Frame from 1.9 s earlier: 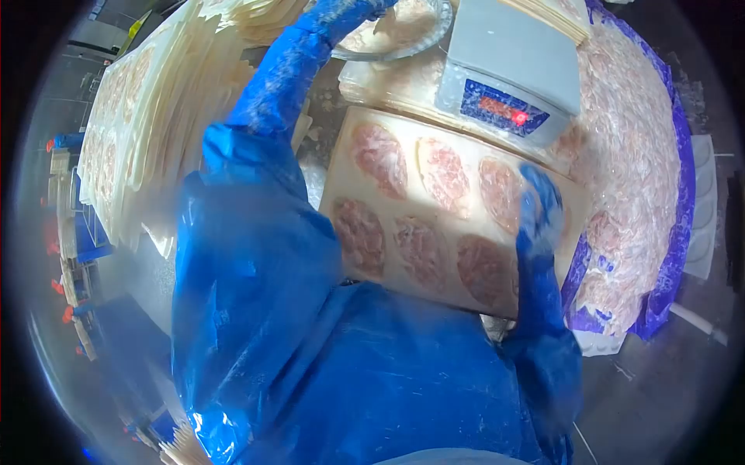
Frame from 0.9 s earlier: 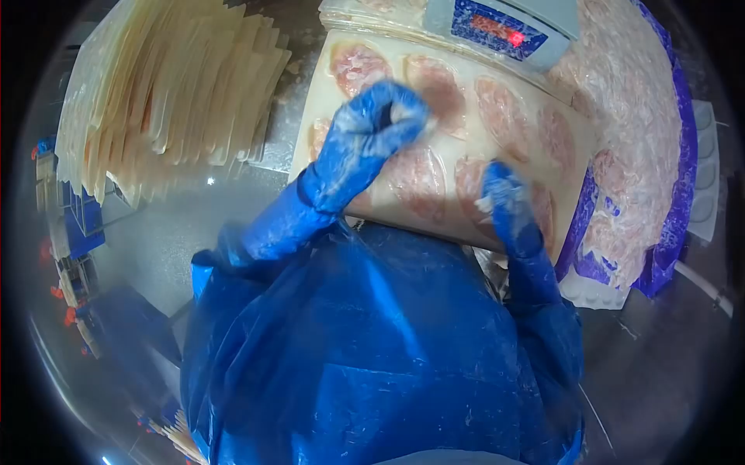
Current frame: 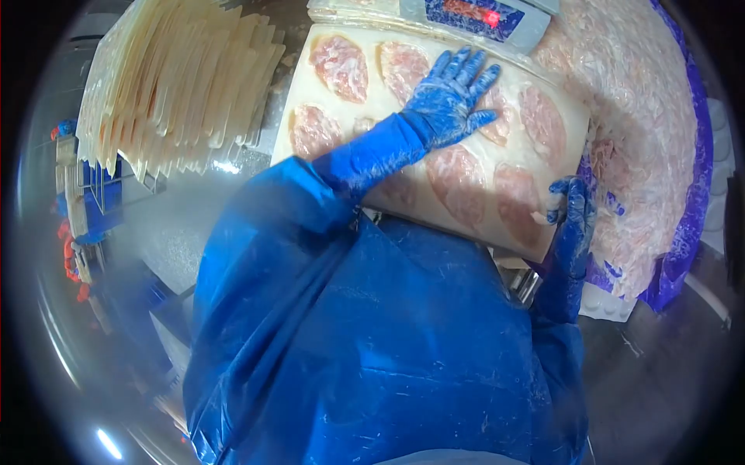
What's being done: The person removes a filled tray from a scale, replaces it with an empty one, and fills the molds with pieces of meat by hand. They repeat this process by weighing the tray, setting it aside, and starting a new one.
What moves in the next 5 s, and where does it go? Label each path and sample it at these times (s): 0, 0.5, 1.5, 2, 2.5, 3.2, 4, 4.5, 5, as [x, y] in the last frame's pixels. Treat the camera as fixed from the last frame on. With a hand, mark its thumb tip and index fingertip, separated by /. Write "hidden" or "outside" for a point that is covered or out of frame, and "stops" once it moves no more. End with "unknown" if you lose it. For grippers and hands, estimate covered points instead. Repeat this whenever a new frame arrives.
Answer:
small pale meat scrap: [552, 209] [581, 227] [573, 224] [571, 225] [569, 228] [592, 225] [556, 160] hidden hidden
left hand: [493, 112]/[493, 66] [384, 40]/[371, 9] [419, 90]/[417, 74] [424, 124]/[426, 108] [420, 126]/[423, 113] [238, 186]/[229, 174] [547, 150]/[549, 141] [543, 145]/[544, 139] [564, 186]/[577, 153]
right hand: [575, 184]/[558, 188] [601, 209]/[585, 204] [593, 210]/[579, 203] [592, 212]/[580, 202] [589, 213]/[573, 206] [613, 210]/[602, 200] [549, 158]/[555, 146] [549, 162]/[554, 156] [609, 194]/[613, 181]

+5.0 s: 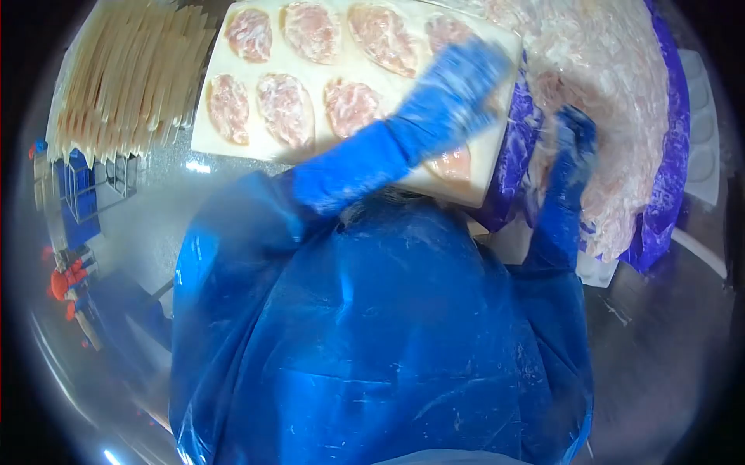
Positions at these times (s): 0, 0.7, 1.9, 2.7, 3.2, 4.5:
white eight-mold tray of meat: [349, 87] [349, 87] [346, 75] outside outside hidden
left hand: [490, 108]/[498, 68] [334, 89]/[301, 47] [200, 109]/[196, 93] outside outside [535, 36]/[553, 44]
right hand: [558, 122]/[562, 109] [455, 35]/[463, 1] [511, 3]/[510, 19] outside [550, 19]/[569, 5] [547, 96]/[570, 80]

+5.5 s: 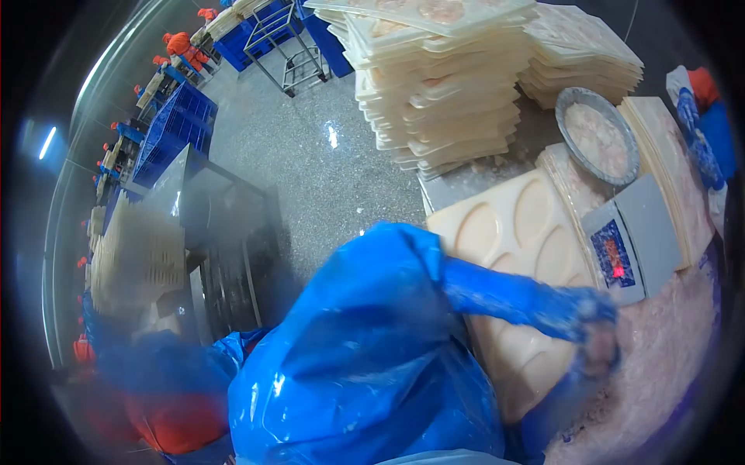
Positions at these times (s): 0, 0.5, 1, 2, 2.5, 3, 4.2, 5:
raw pink meat piece: hidden [549, 299] [550, 330] [599, 357] [578, 354] [584, 352] [586, 346] [586, 346]
raw pink meat piece: hidden hidden hidden hidden hidden hidden [547, 306] [572, 319]
raw pink meat piece: [600, 343] [507, 328] [509, 342] stops
left hand: [581, 345]/[604, 333] [500, 277]/[507, 273] [532, 279]/[545, 269] [595, 372]/[606, 369] [570, 343]/[591, 350] [553, 359]/[581, 355] [537, 299]/[555, 295] [561, 318]/[562, 321]
right hand: [577, 341]/[602, 320] [528, 332]/[534, 325] [555, 340]/[567, 326] [599, 371]/[613, 357] [566, 381]/[578, 365] [546, 389]/[575, 373] [554, 315]/[563, 308] [629, 308]/[630, 302]

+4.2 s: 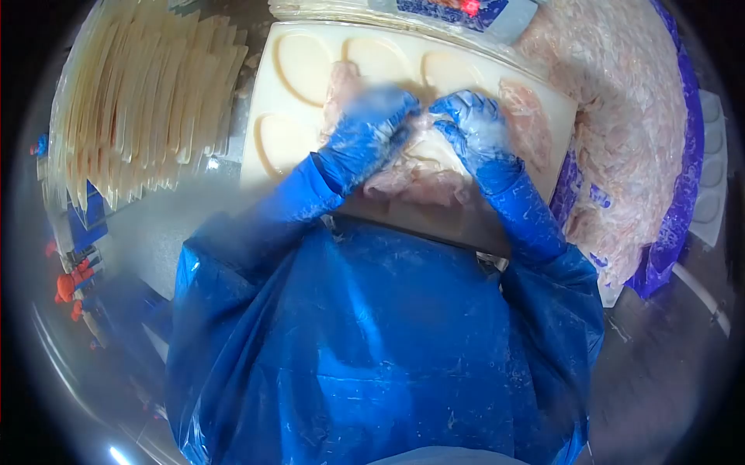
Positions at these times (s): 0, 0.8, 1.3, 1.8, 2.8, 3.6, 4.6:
raw pink meat piece: [421, 126] [460, 114] [456, 102] [441, 81] [459, 89] stops
raw pink meat piece: [342, 91] [342, 91] [342, 91] [342, 91] [387, 80] [368, 62] hidden
raw pink meat piece: hidden hidden hidden [371, 144] [371, 144] [371, 144] [320, 62]
left hand: [406, 130]/[418, 106] [445, 129]/[455, 126] [422, 85]/[444, 73] [298, 72]/[303, 59] [368, 78]/[379, 60] [339, 100]/[359, 72] [272, 55]/[270, 45]
right hand: [444, 123]/[445, 107] [526, 34]/[521, 25] [478, 146]/[467, 120] [428, 104]/[429, 56] [415, 117]/[400, 102] [393, 135]/[385, 87] [341, 37]/[336, 22]

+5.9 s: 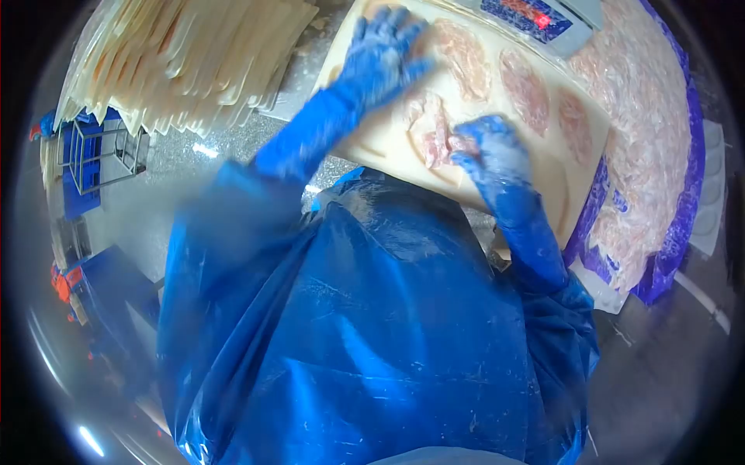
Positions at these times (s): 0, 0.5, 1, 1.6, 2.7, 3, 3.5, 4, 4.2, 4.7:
raw pink meat piece: [384, 17] [393, 35] stops
raw pink meat piece: [433, 131] [390, 103] [377, 124] [363, 108] [356, 102] stops
raw pink meat piece: [495, 166] [495, 166] [495, 166] [495, 166] [495, 166] [500, 168] [499, 187] [507, 178] [515, 186] [483, 183]
left hand: [428, 66]/[426, 24] [369, 123]/[366, 102] [347, 124]/[367, 108] [336, 129]/[351, 102] [394, 105]/[379, 53] [448, 156]/[440, 101] [482, 178]/[494, 158] [499, 187]/[500, 162] [507, 205]/[508, 167] [488, 201]/[484, 183]
right hand: [468, 142]/[468, 132] [417, 87]/[410, 71] [389, 93]/[375, 73] [388, 142]/[376, 121] [538, 152]/[546, 125] [528, 169]/[528, 152] [503, 180]/[507, 166] [504, 184]/[500, 179] [510, 188]/[506, 182] [484, 172]/[479, 162]

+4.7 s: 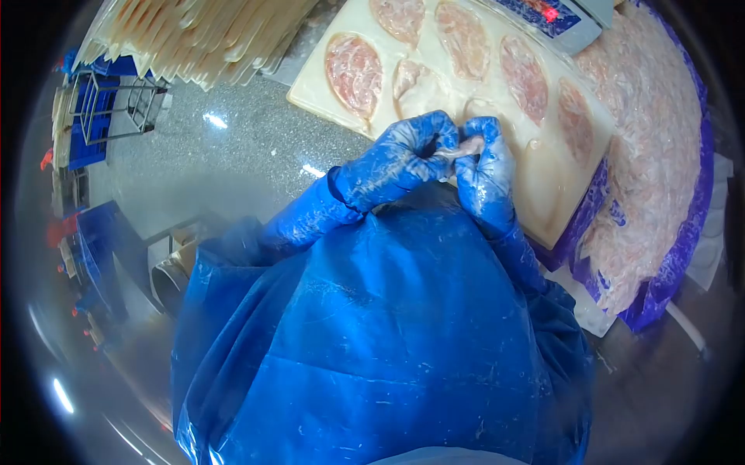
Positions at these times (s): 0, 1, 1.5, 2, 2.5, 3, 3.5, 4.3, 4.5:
raw pink meat piece: [461, 149] [426, 108] [427, 99] [420, 89] [424, 90] [423, 97] [415, 74] stops
left hand: [462, 165]/[462, 149] [410, 96]/[425, 86] [409, 113]/[422, 112] [408, 137]/[428, 113] [413, 138]/[430, 111] [426, 124]/[418, 64] [460, 143]/[468, 84] [506, 111]/[527, 72] [504, 106]/[526, 76]
right hand: [466, 141]/[461, 131] [478, 127]/[475, 114] [437, 144]/[440, 130] [446, 83]/[436, 66] outside outside [535, 78]/[555, 46] [608, 161]/[608, 155] [639, 188]/[639, 180]

